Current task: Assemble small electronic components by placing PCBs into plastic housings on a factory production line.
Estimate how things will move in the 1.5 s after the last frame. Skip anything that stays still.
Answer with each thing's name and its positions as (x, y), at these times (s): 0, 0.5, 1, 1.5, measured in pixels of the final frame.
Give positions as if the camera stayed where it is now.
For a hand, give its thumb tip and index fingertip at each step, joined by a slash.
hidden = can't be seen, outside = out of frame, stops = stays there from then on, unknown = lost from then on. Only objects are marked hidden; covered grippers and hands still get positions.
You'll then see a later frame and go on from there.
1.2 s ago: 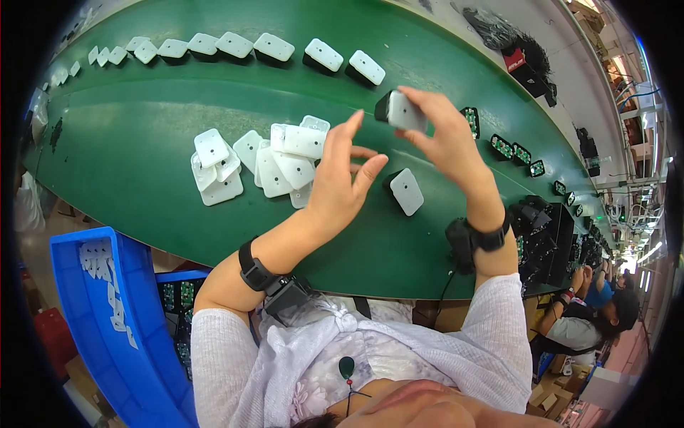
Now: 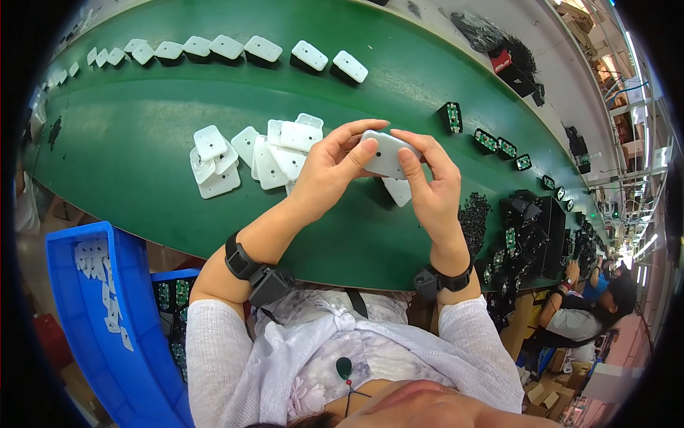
black housing with white cover: (387, 154) (386, 136) (381, 77) (377, 79)
left hand: (373, 140)/(384, 123) (372, 139)/(366, 109) (391, 169)/(381, 135) (385, 167)/(376, 138)
right hand: (402, 150)/(399, 135) (395, 136)/(394, 116) (382, 70)/(383, 77) (403, 70)/(405, 71)

